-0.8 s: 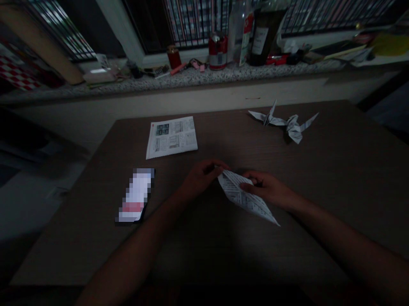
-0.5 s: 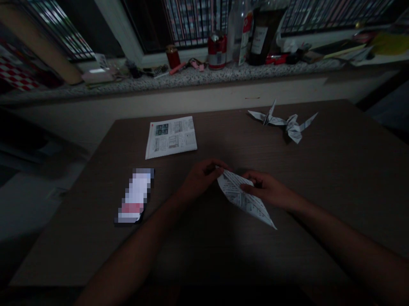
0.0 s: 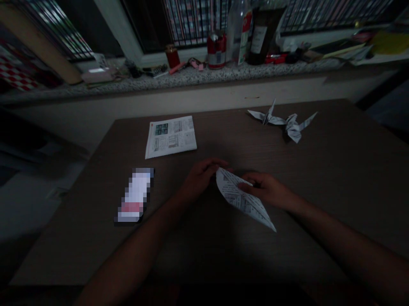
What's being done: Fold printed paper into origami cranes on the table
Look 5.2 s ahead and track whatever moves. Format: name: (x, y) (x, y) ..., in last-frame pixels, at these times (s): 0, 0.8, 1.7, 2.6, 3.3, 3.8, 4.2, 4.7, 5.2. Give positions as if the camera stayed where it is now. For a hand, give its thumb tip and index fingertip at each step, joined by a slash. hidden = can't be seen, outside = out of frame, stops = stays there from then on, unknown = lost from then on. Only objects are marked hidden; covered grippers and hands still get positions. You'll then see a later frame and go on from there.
partly folded newsprint origami piece: (243, 197) (245, 199) (241, 192) (239, 204) (234, 176) (234, 172) (238, 177) (240, 181) (239, 184)
left hand: (221, 166)/(227, 165) (227, 180)/(227, 180) (226, 179)/(224, 181) (232, 190)/(236, 187) (223, 177)/(222, 170) (228, 176)/(220, 170) (229, 174)/(221, 161) (224, 175)/(222, 164) (227, 176)/(229, 172)
right hand: (238, 186)/(238, 190) (239, 185)/(238, 191) (243, 181)/(251, 190) (237, 189)/(243, 196) (248, 163)/(244, 167) (241, 174)/(237, 169) (244, 172)/(236, 171) (246, 175)/(240, 171) (245, 176)/(240, 176)

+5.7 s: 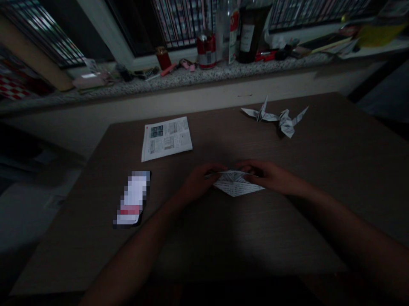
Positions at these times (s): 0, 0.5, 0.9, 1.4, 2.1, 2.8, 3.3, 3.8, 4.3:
left hand: (221, 175)/(227, 170) (222, 174)/(225, 170) (222, 175)/(226, 172) (224, 174)/(224, 163) (222, 166)/(223, 166) (220, 165)/(222, 167) (221, 170)/(220, 173) (221, 173)/(222, 168) (228, 179)/(228, 174)
right hand: (244, 178)/(234, 168) (244, 179)/(236, 171) (241, 175)/(238, 173) (238, 176)/(240, 180) (236, 174)/(238, 181) (238, 172)/(237, 180) (239, 171)/(236, 175) (239, 179)/(233, 169) (241, 176)/(237, 172)

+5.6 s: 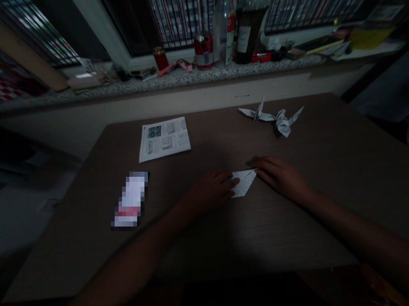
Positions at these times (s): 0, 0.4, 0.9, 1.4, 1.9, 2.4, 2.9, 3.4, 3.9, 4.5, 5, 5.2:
partly folded newsprint origami piece: (238, 183) (239, 183) (239, 186) (241, 190) (241, 189) (242, 191) (242, 189) (236, 184) (235, 185) (235, 180) stops
left hand: (232, 193)/(238, 180) (233, 194)/(239, 182) (236, 197)/(240, 182) (245, 209)/(243, 186) (245, 211)/(245, 186) (246, 210)/(245, 187) (240, 201)/(245, 185) (236, 197)/(238, 179) (236, 206)/(238, 179) (231, 194)/(235, 179) (234, 204)/(235, 186) (236, 217)/(238, 189)
right hand: (258, 172)/(249, 167) (254, 171)/(254, 169) (261, 170)/(252, 163) (252, 187)/(239, 177) (250, 184)/(237, 174) (246, 187)/(232, 171) (245, 176)/(235, 158) (245, 183)/(233, 171) (244, 180)/(232, 167) (241, 175)/(226, 163) (237, 184)/(223, 169) (237, 186)/(223, 169)

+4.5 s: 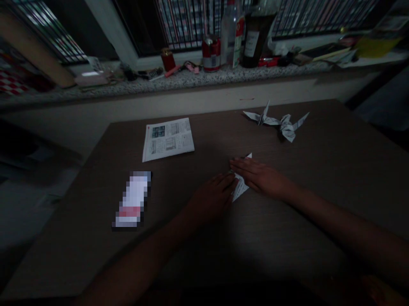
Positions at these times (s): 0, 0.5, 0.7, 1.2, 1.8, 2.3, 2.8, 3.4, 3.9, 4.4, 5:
partly folded newsprint origami piece: (238, 183) (237, 182) (237, 182) (237, 181) (239, 181) (237, 181) (230, 179) (232, 178) stops
left hand: (233, 197)/(238, 182) (236, 207)/(238, 189) (239, 221)/(241, 193) (238, 225)/(240, 195) (234, 235)/(237, 202) (230, 231)/(233, 203) (228, 201)/(224, 182) unknown
right hand: (244, 178)/(229, 166) (240, 188)/(226, 172) (240, 189)/(227, 172) (240, 183)/(229, 165) (243, 172)/(234, 154) (243, 173)/(235, 153) (236, 186)/(227, 167) (241, 184)/(232, 165) (244, 183)/(235, 166) (243, 189)/(236, 185) (240, 189)/(235, 187)

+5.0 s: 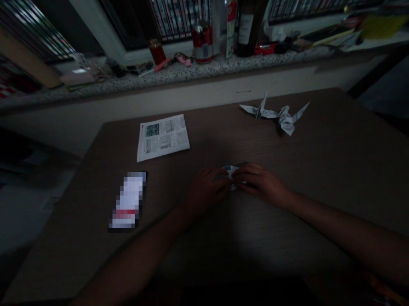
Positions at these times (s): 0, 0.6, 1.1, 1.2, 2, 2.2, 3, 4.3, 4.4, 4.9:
left hand: (230, 187)/(232, 183) (230, 187)/(231, 184) (230, 187)/(230, 185) (230, 187)/(229, 185) (227, 188)/(226, 185) (228, 190)/(233, 185) (230, 182)/(228, 183) (225, 192)/(231, 185) (225, 192)/(231, 185) (216, 195)/(225, 187)
right hand: (237, 187)/(233, 184) (237, 187)/(233, 185) (236, 187)/(233, 186) (237, 186)/(233, 186) (237, 186)/(236, 185) (238, 188)/(236, 187) (236, 183)/(235, 181) (240, 191)/(230, 184) (241, 191)/(230, 184) (243, 192)/(231, 184)

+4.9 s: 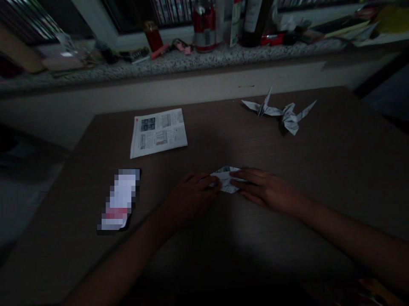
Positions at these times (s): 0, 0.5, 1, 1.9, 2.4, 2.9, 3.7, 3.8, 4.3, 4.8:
left hand: (214, 196)/(223, 188) (210, 196)/(217, 188) (222, 201)/(229, 185) (226, 205)/(231, 185) (220, 203)/(227, 189) (220, 207)/(228, 194) (224, 210)/(232, 190) (224, 209)/(231, 191) (221, 201)/(228, 183) (223, 200)/(226, 184)
right hand: (243, 194)/(230, 184) (244, 196)/(230, 183) (250, 198)/(234, 181) (246, 204)/(232, 181) unknown

